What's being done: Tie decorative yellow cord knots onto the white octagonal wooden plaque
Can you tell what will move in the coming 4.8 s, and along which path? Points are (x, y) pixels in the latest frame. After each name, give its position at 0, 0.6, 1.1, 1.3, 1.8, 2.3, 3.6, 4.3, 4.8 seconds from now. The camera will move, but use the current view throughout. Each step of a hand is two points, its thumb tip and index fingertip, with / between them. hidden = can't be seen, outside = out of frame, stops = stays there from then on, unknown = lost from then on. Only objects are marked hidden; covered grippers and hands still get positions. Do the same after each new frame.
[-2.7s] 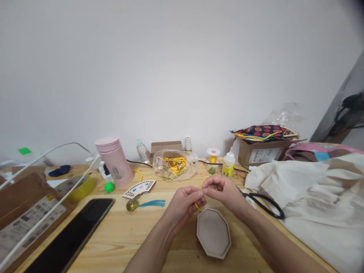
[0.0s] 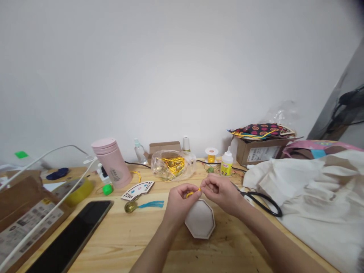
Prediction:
left hand: (201, 192)/(200, 192) (202, 193)/(200, 194) (202, 192)/(200, 193) (202, 193)/(201, 193) (202, 193)/(201, 194) (202, 192)/(201, 193) (194, 187)/(193, 194) (196, 189)/(197, 192) (199, 194)/(198, 197)

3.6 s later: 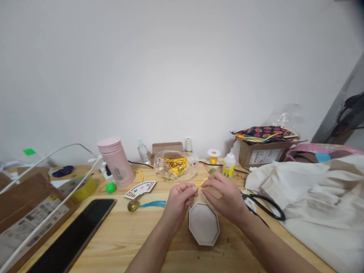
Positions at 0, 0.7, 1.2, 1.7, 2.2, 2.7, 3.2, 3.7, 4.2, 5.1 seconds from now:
yellow cord loop: (200, 185) (200, 188) (200, 193) (201, 193) (201, 194) (203, 194) (202, 191) (201, 191) (198, 193) (204, 194)
left hand: (197, 188)/(195, 194) (198, 189)/(199, 193) (201, 194)/(200, 197) (201, 194)/(202, 197) (204, 196)/(203, 199) (204, 195)/(204, 199) (202, 192)/(202, 196) (201, 192)/(201, 194) (201, 194)/(203, 193) (204, 196)/(203, 196)
right hand: (206, 188)/(203, 187) (205, 190)/(200, 190) (205, 192)/(201, 193) (204, 192)/(202, 192) (204, 194)/(204, 195) (206, 196)/(203, 196) (203, 192)/(202, 192) (203, 192)/(202, 193) (205, 194)/(204, 195) (205, 196)/(204, 195)

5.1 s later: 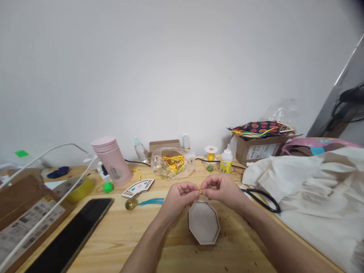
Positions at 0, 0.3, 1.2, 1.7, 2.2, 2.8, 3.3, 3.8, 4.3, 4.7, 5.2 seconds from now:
white octagonal wooden plaque: (204, 223) (203, 223) (197, 216) (198, 216) (199, 216) (201, 221) (201, 220) (198, 216) (197, 214) (197, 213) (194, 212)
yellow cord loop: (201, 190) (201, 192) (194, 187) (193, 188) (200, 183) (199, 182) (200, 180) (198, 181) stops
left hand: (201, 192)/(200, 192) (203, 195)/(201, 195) (196, 188)/(197, 188) (197, 188)/(199, 188) (198, 185)/(198, 187) (197, 184)/(198, 193) (196, 185)/(197, 190) (196, 185)/(196, 186) (196, 186)/(197, 186) (196, 186)/(197, 185) (194, 185)/(196, 183)
right hand: (202, 193)/(201, 191) (203, 195)/(201, 194) (199, 189)/(197, 189) (203, 189)/(201, 191) (204, 187)/(200, 190) (203, 186)/(199, 190) (203, 185)/(199, 187) (201, 187)/(198, 186) (202, 184)/(200, 189) (201, 184)/(199, 187) (198, 183)/(199, 189)

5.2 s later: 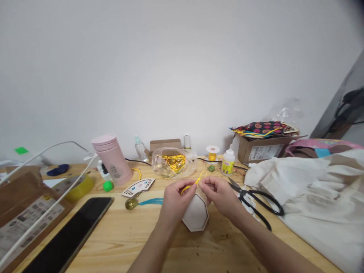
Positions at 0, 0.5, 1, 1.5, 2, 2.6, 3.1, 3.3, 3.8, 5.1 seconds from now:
white octagonal wooden plaque: (195, 213) (196, 213) (197, 214) (198, 215) (198, 215) (200, 217) (200, 218) (202, 221) (204, 223) (201, 226)
left hand: (196, 186)/(198, 183) (198, 188)/(201, 186) (198, 189)/(202, 187) (199, 190)/(204, 188) (199, 190)/(203, 188) (201, 189)/(204, 187) (202, 188)/(204, 189) (201, 186)/(202, 192) (200, 186)/(196, 197) (199, 186)/(201, 195)
right hand: (200, 184)/(200, 189) (203, 187)/(201, 191) (205, 186)/(206, 191) (205, 183)/(201, 184) (205, 185)/(202, 186) (208, 184)/(205, 187) (209, 182)/(207, 186) (209, 181)/(208, 185) (208, 183)/(203, 183) (207, 186)/(202, 188)

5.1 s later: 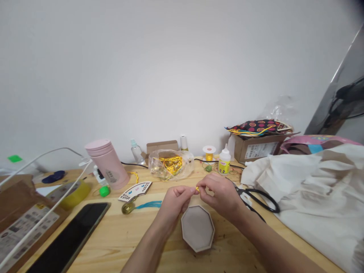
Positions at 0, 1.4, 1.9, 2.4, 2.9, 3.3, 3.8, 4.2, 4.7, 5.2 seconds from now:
left hand: (194, 188)/(197, 196) (194, 191)/(198, 190) (193, 189)/(196, 190) (194, 187)/(199, 188) (193, 186)/(198, 194) (193, 187)/(191, 198) (196, 189)/(197, 196) (194, 187)/(194, 195) (198, 190)/(200, 192) (196, 189)/(198, 195)
right hand: (203, 188)/(198, 189) (199, 188)/(197, 189) (198, 186)/(196, 188) (198, 185)/(194, 184) (200, 181)/(199, 186) stops

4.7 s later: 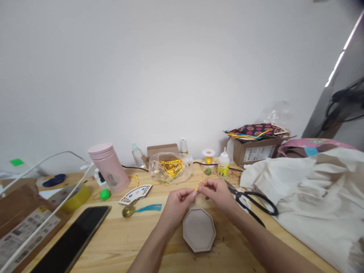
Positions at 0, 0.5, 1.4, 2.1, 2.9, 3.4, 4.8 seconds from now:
right hand: (198, 187)/(198, 191) (199, 185)/(202, 192) (199, 184)/(198, 187) (197, 188)/(196, 195) (197, 191)/(195, 191) (197, 192)/(196, 191) (204, 178)/(199, 178)

